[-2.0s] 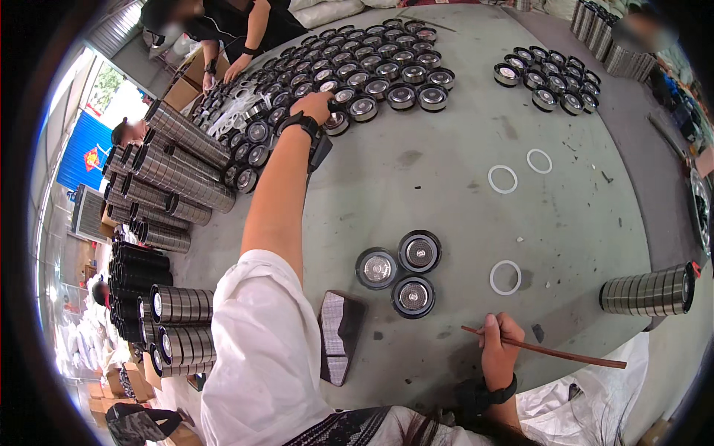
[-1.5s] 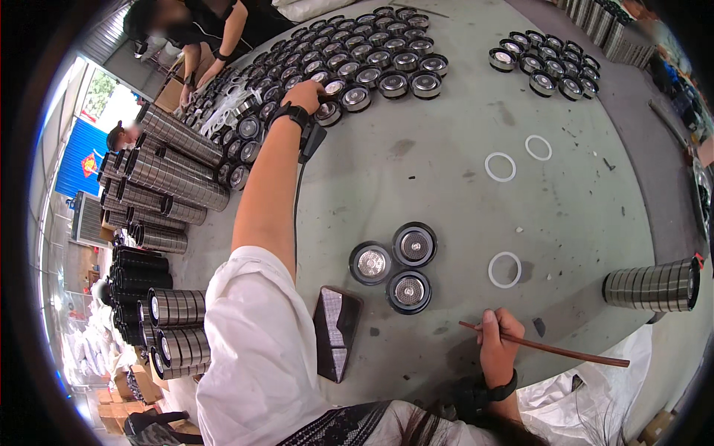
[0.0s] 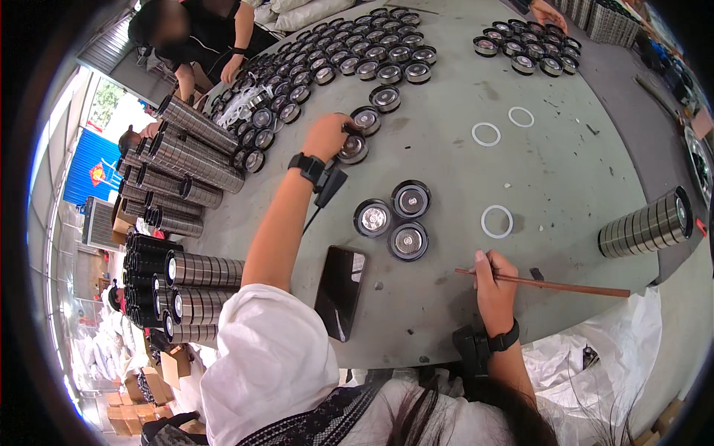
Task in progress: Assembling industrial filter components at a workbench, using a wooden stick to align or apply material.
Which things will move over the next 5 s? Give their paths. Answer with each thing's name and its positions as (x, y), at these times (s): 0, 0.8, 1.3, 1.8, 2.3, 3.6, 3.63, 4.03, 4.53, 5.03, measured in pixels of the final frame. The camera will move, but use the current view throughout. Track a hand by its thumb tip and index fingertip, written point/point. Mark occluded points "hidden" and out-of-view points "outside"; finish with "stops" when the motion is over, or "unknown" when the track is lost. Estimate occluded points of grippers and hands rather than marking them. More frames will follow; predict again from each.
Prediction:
long wooden stick: (542, 283) (541, 282) (538, 291) (539, 291) (541, 287) (539, 301) (539, 301) (541, 296) (543, 292) (541, 304)
black and steel filter lid: (353, 148) (388, 188) stops
black and steel filter lid: (366, 119) (419, 156) stops
black and steel filter lid: (385, 98) (385, 97) (384, 99) (385, 104) (398, 146) (395, 157) stops
black and steel filter lid: hidden (389, 73) (390, 73) (393, 79) (405, 123) (403, 116) stops
black and steel filter lid: hidden hidden (418, 72) (418, 72) (418, 72) (411, 77) (411, 78) (437, 125) (437, 178) (434, 183)
black and steel filter lid: hidden hidden (425, 55) (425, 55) (425, 55) (425, 58) (426, 59) (463, 103) (469, 152) (465, 152)
left hand: (345, 137)/(353, 126) (380, 104)/(383, 88) (378, 87)/(382, 77) (384, 91)/(388, 87) (401, 131)/(405, 126) (408, 66)/(415, 60) (409, 68)/(416, 61) (438, 113)/(447, 107) (439, 167)/(452, 156) (392, 70)/(377, 43)
right hand: (478, 254)/(486, 278) (474, 254)/(481, 277) (472, 261)/(478, 282) (472, 261)/(479, 282) (474, 258)/(478, 279) (470, 268)/(474, 289) (470, 268)/(474, 289) (473, 264)/(478, 285) (478, 260)/(481, 283) (479, 272)/(482, 293)

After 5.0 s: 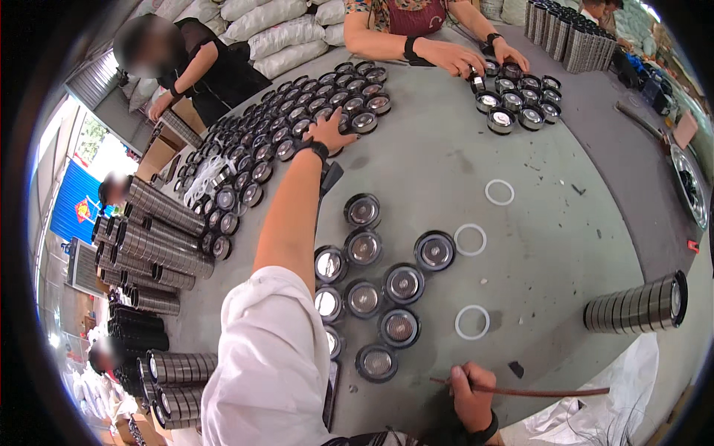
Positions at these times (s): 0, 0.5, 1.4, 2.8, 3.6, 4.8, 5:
long wooden stick: (520, 392) (518, 398) (519, 400) (519, 389) (519, 380) (520, 369) (504, 365)
black and steel filter lid: (364, 122) (366, 120) (371, 125) (410, 197) (430, 264) stops
black and steel filter lid: hidden hidden hidden (389, 189) (407, 232) (398, 244) (398, 244)
black and steel filter lid: hidden (313, 136) (317, 135) (346, 176) (339, 215) stops
black and steel filter lid: hidden (327, 115) (330, 116) hidden (378, 207) stops
left hand: (358, 139)/(342, 107) (369, 133)/(354, 110) (371, 139)/(354, 117) (399, 213)/(396, 177) (397, 255)/(422, 225) (395, 368)/(378, 344) (396, 381)/(383, 360)
right hand: (455, 369)/(459, 387) (451, 372)/(458, 389) (452, 374)/(457, 391) (447, 368)/(454, 385) (447, 359)/(452, 377) (428, 364)/(435, 375) (419, 367)/(431, 374)

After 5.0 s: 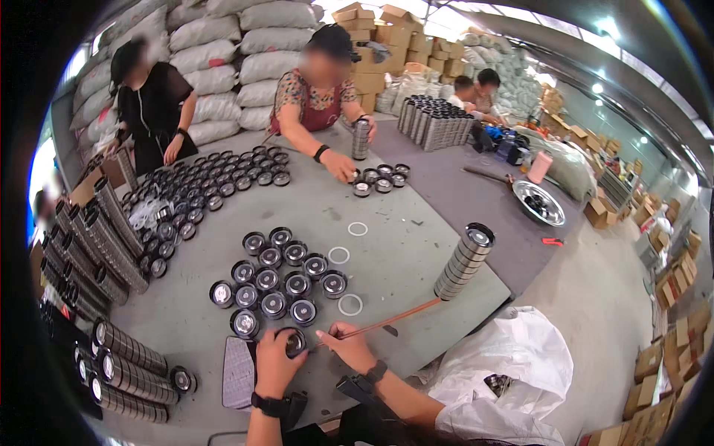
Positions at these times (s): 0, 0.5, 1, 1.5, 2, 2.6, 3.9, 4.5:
long wooden stick: (382, 323) (383, 302) (372, 340) (362, 326) (373, 340) (364, 325) (345, 302) (349, 320)
black and steel filter lid: (292, 341) (305, 359) (305, 364) (305, 363) (306, 362) (306, 362) (305, 364) (299, 368)
left hand: (304, 354)/(291, 334) (314, 376)/(299, 356) (314, 384)/(304, 373) (313, 383)/(304, 372) (314, 385)/(307, 374) (315, 384)/(305, 374) (316, 383)/(301, 368) (316, 379)/(290, 357)
right hand: (318, 333)/(329, 342) (336, 314)/(349, 322) (314, 361)/(331, 365) (312, 363)/(326, 364) (316, 360)/(333, 365) (318, 361)/(332, 363) (298, 341)/(312, 341) (293, 355)/(307, 352)

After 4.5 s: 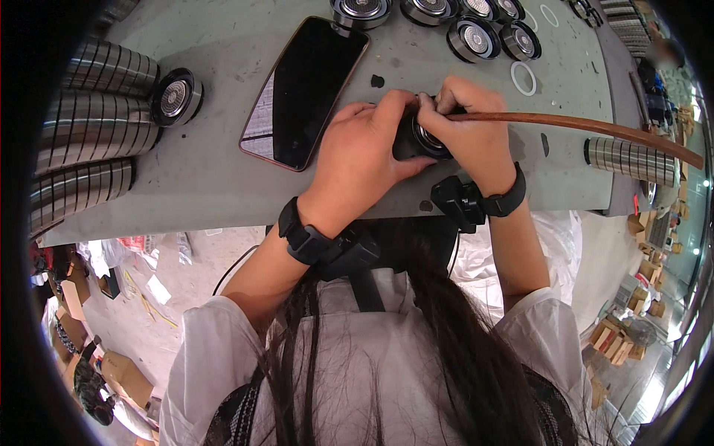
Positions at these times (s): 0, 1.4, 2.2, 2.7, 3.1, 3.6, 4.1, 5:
long wooden stick: (569, 123) (569, 141) (567, 148) (567, 136) (559, 112) (586, 110) (553, 68) (570, 104)
right hand: (422, 102)/(449, 110) (445, 85)/(450, 111) (437, 109)/(445, 131) (434, 108)/(438, 121) (427, 99)/(435, 114) (473, 90)/(481, 113) (424, 91)/(429, 112) (451, 70)/(447, 101)

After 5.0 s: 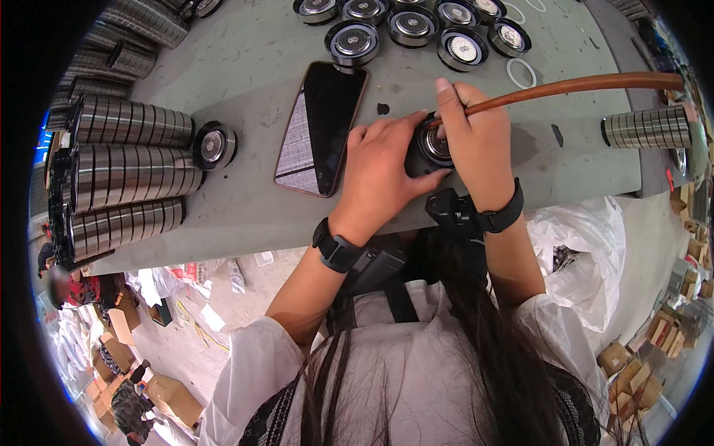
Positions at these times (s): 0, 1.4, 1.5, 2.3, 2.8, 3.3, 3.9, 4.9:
long wooden stick: (558, 87) (550, 99) (554, 107) (553, 132) (562, 139) (547, 89) (555, 107) (556, 106)
right hand: (439, 85)/(446, 114) (435, 116)/(444, 134) (439, 105)/(448, 126) (432, 117)/(440, 129) (436, 138)/(440, 137) (447, 134)/(455, 145) (445, 132)/(452, 146) (446, 133)/(450, 142)

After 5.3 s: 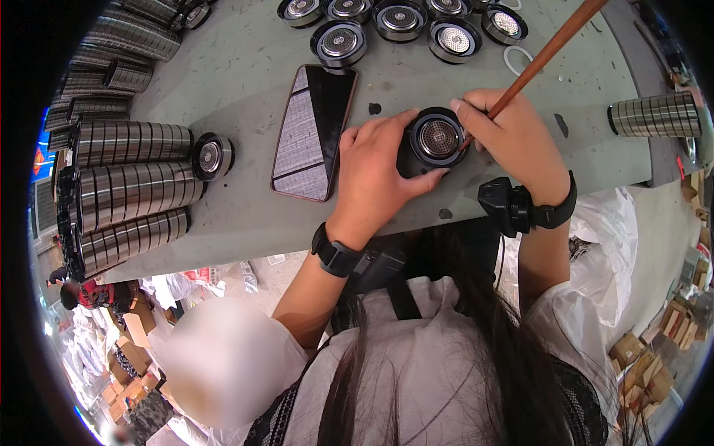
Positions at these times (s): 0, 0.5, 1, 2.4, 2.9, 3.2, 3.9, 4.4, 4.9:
long wooden stick: (535, 67) (537, 60) (478, 106) (571, 56) (576, 59) (575, 63) (582, 63) (565, 176) (566, 200)
black and steel filter lid: (438, 137) (432, 132) (403, 156) (206, 149) (206, 150) (202, 155) stops
black and steel filter lid: (339, 43) (339, 43) (339, 43) (339, 43) (339, 43) (339, 43) (437, 162) stops
left hand: (432, 172)/(413, 114) (429, 170)/(410, 110) (420, 180)/(395, 127) (233, 162)/(194, 149) (243, 174)/(204, 148) (287, 107)/(241, 67) (431, 188)/(432, 111) (427, 207)/(420, 180) (427, 206)/(421, 188)
right hand: (456, 107)/(472, 127) (444, 117)/(456, 124) (402, 124)/(419, 129) (501, 24)/(492, 40) (502, 22)/(492, 40) (505, 24)/(496, 40) (507, 15)/(499, 36) (463, 159)/(493, 177) (471, 165)/(491, 183)

